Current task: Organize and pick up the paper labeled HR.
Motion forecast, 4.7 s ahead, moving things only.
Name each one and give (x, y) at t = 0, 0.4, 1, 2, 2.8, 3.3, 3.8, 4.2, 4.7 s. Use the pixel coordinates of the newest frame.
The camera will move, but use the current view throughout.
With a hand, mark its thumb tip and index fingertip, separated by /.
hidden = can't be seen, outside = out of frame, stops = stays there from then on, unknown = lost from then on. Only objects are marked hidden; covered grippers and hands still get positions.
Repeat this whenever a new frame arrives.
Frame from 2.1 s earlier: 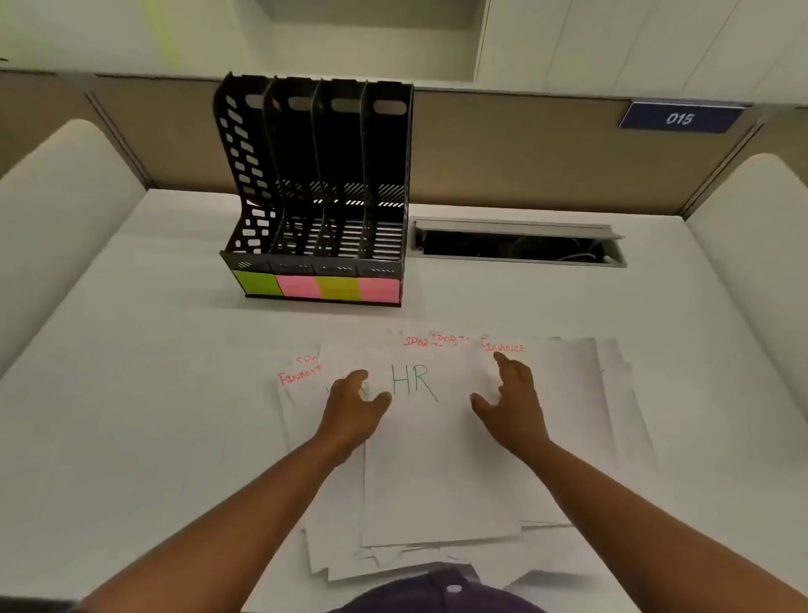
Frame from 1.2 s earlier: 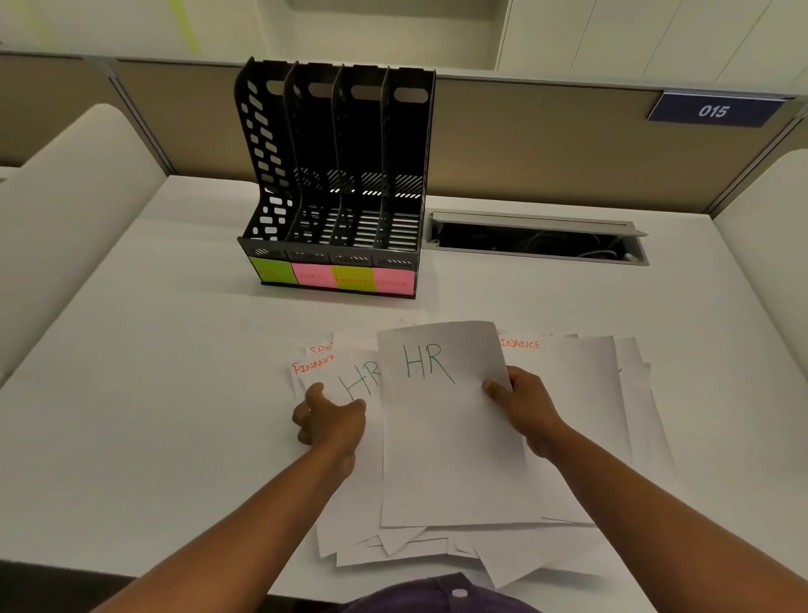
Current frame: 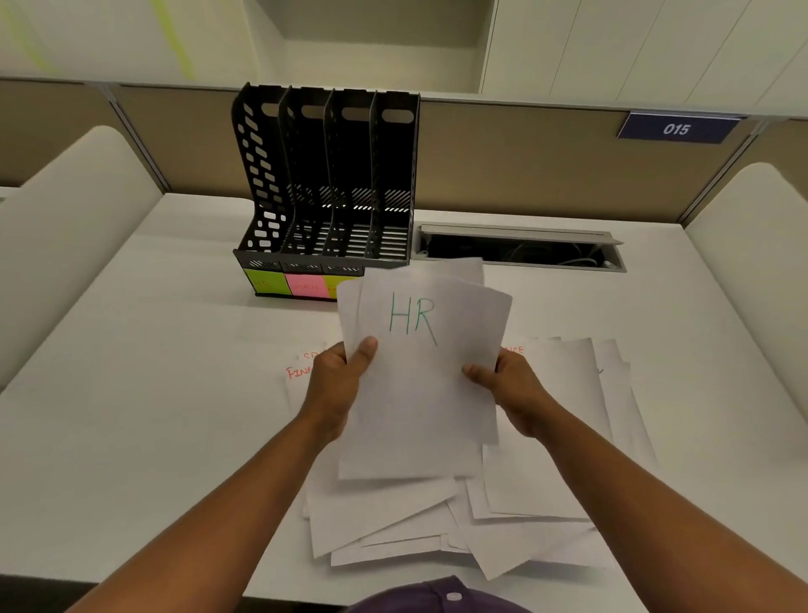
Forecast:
white papers labeled HR: (420, 377) (414, 319) (431, 309) (381, 413) (394, 398) (386, 401) (391, 299) (425, 352) (425, 417)
white papers labeled FINANCE: (545, 436) (545, 436) (545, 436) (548, 425) (536, 415) (473, 396) (462, 399) (467, 451) (512, 428)
left hand: (375, 342)/(378, 338) (374, 301)/(371, 297) (397, 309)/(383, 292) (350, 389)/(344, 375) (362, 383)/(358, 370) (372, 379)/(368, 366) (355, 310)/(360, 305) (384, 333)/(393, 322) (386, 400)/(385, 391)
right hand: (465, 365)/(460, 351) (455, 334)/(455, 323) (470, 335)/(465, 326) (453, 418)/(498, 376) (485, 380)/(482, 351) (437, 376)/(453, 353) (455, 416)/(481, 381) (497, 396)/(516, 373) (509, 407)/(503, 391)

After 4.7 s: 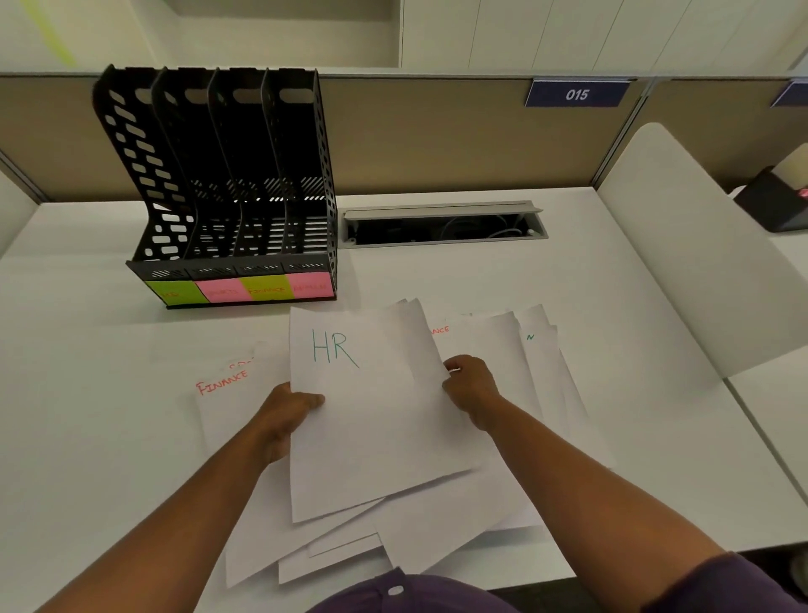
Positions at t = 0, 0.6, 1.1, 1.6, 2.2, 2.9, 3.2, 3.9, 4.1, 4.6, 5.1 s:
white papers labeled HR: (366, 411) (352, 412) (355, 416) (363, 416) (361, 420) (361, 420) (363, 421) (355, 416) (342, 410) (333, 406) (330, 409)
white papers labeled FINANCE: (442, 411) (435, 408) (437, 408) (435, 412) (435, 413) (438, 408) (438, 410) (434, 405) (427, 404) (424, 401) (407, 431)
white sheet labeled ADMIN: (545, 373) (545, 373) (545, 373) (545, 373) (545, 373) (523, 372) (527, 342) (502, 283) (498, 270) (480, 250) (464, 334)
left hand: (322, 401)/(322, 391) (312, 402)/(310, 392) (314, 408)/(311, 398) (322, 409)/(321, 400) (323, 408)/(320, 400) (324, 407)/(319, 399) (324, 408)/(317, 400) (316, 403)/(314, 390) (305, 396)/(301, 383) (296, 391)/(287, 378) (292, 394)/(283, 380)
right hand: (447, 386)/(441, 371) (465, 359)/(460, 362) (509, 329)/(500, 329) (506, 362)/(526, 339) (518, 340)/(526, 365) (572, 342)/(563, 338) (592, 306)/(582, 306) (569, 252)/(560, 252) (562, 235)/(551, 236) (550, 216)/(542, 213) (526, 255)/(518, 257)

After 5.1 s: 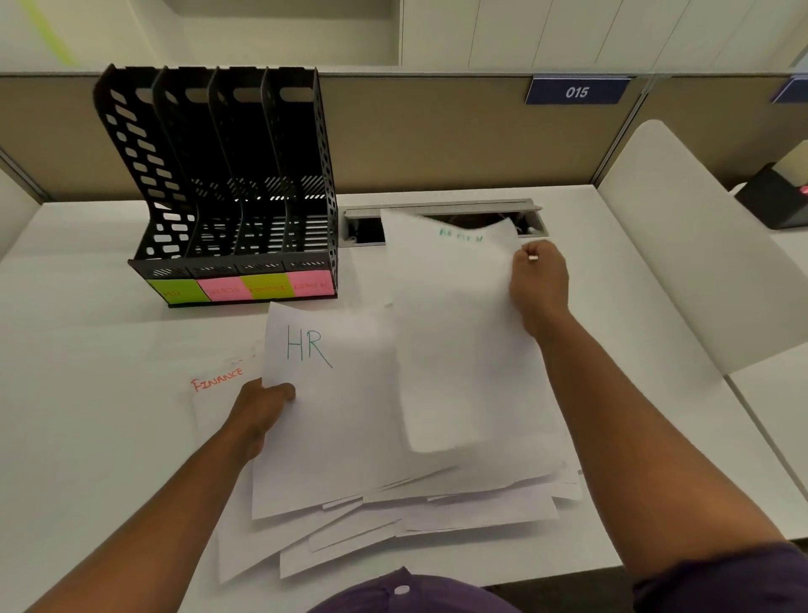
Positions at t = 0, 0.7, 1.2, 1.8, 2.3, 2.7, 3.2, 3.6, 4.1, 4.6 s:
white papers labeled HR: (331, 407) (334, 386) (378, 389) (425, 373) (435, 369) (457, 352) (448, 358) (445, 358) (442, 364) (463, 370)
white papers labeled FINANCE: (406, 427) (369, 482) (271, 467) (302, 426) (280, 320) (275, 359) (287, 448) (280, 454) (258, 458) (244, 460)
white sheet labeled ADMIN: (465, 331) (457, 465) stops
left hand: (293, 392)/(284, 377) (294, 384)/(296, 375) (314, 376)/(318, 378) (324, 391)/(320, 389) (260, 294)/(261, 275) (245, 330)/(228, 311) (255, 433)/(236, 420) (244, 444)/(193, 398) (373, 424)/(358, 378) (377, 389)/(360, 367)
right hand: (526, 253)/(518, 254) (446, 296)/(451, 305) (421, 367)/(414, 363) (464, 371)/(460, 367) (485, 364)/(478, 361) (512, 352)/(504, 351) (501, 354)/(495, 350) (496, 354)/(491, 350) (493, 357)/(490, 350) (512, 367)/(508, 366)

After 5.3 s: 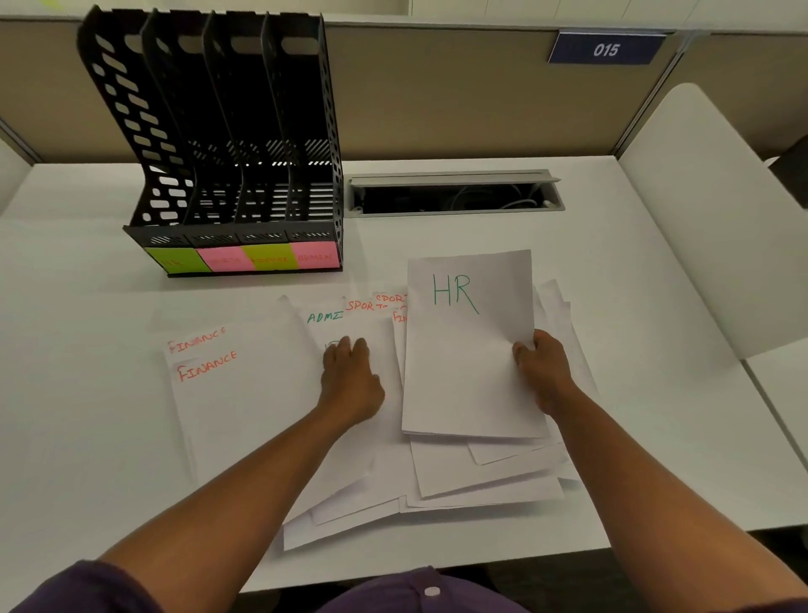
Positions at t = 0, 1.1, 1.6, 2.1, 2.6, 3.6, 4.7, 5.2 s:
white papers labeled HR: (471, 346) (465, 348) (485, 324) (403, 324) (408, 317) (490, 345) (500, 357) (493, 353)
white sheet labeled HR: (372, 417) (357, 332) (380, 271) (386, 332) (408, 317) (490, 341) (500, 357) (493, 353)
left hand: (375, 374)/(357, 342) (326, 263)/(339, 265) (360, 183)/(369, 191) (350, 216)/(356, 218) (339, 218)/(320, 176) (427, 363)/(436, 355) (447, 386)/(433, 366) (394, 324)/(394, 329)
right hand: (522, 345)/(518, 343) (518, 349)/(513, 343) (516, 304)/(506, 299) (448, 321)/(436, 300) (448, 315)/(443, 314) (527, 351)/(526, 347) (533, 360)/(533, 354) (533, 360)/(532, 356)

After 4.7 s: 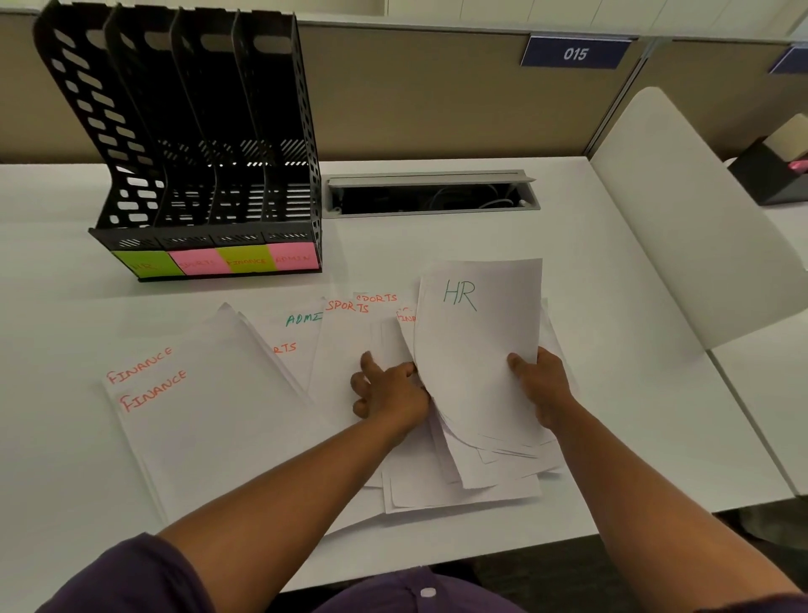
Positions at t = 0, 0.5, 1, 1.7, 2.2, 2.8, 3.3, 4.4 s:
white papers labeled HR: (481, 354) (473, 350) (470, 364) (403, 352) (399, 354) (388, 332) (377, 357) (377, 362)
white sheet labeled HR: hidden (378, 382) (335, 306) (317, 346) (307, 366) (314, 347) (348, 377) (361, 368)
left hand: (429, 384)/(415, 365) (375, 324)/(375, 328) (338, 269)/(327, 231) (339, 304)/(299, 312) (279, 304)/(273, 302) (277, 265)/(282, 265) (323, 320)/(296, 301) (308, 332)/(303, 327)
right hand: (513, 357)/(513, 350) (512, 356)/(512, 353) (502, 346)/(500, 342) (476, 308)/(456, 324) (459, 343)/(458, 336) (461, 323)/(462, 317) (462, 317)/(452, 328) (464, 327)/(454, 316)

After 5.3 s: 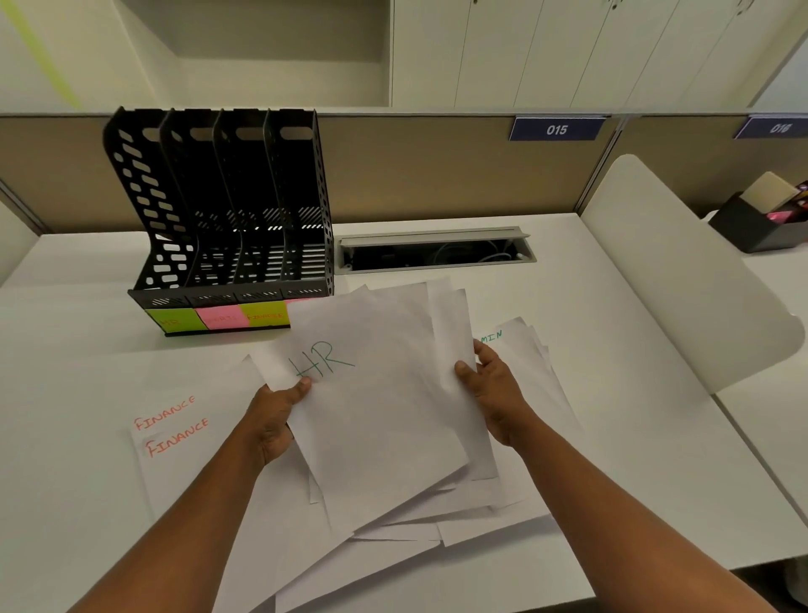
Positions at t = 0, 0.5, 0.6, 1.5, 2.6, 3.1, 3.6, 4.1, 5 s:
white papers labeled HR: (376, 402) (384, 403) (384, 405) (378, 404) (378, 404) (373, 405) (392, 392) (397, 354) (392, 312)
white sheet labeled HR: (364, 411) (371, 411) (371, 410) (365, 409) (365, 411) (366, 413) (385, 398) (388, 361) (383, 312)
left hand: (311, 383)/(310, 372) (314, 391)/(319, 382) (316, 391)/(320, 381) (312, 389)/(314, 374) (313, 390)/(317, 376) (313, 390)/(318, 376) (335, 370)/(331, 359) (350, 347)/(344, 329) (331, 307)/(338, 309)
right hand: (456, 362)/(457, 344) (447, 358)/(444, 338) (445, 365)/(440, 348) (448, 346)/(435, 358) (458, 353)/(451, 346) (435, 375)/(445, 378) (432, 369)/(432, 340) (444, 336)/(439, 311) (443, 328)/(450, 310)

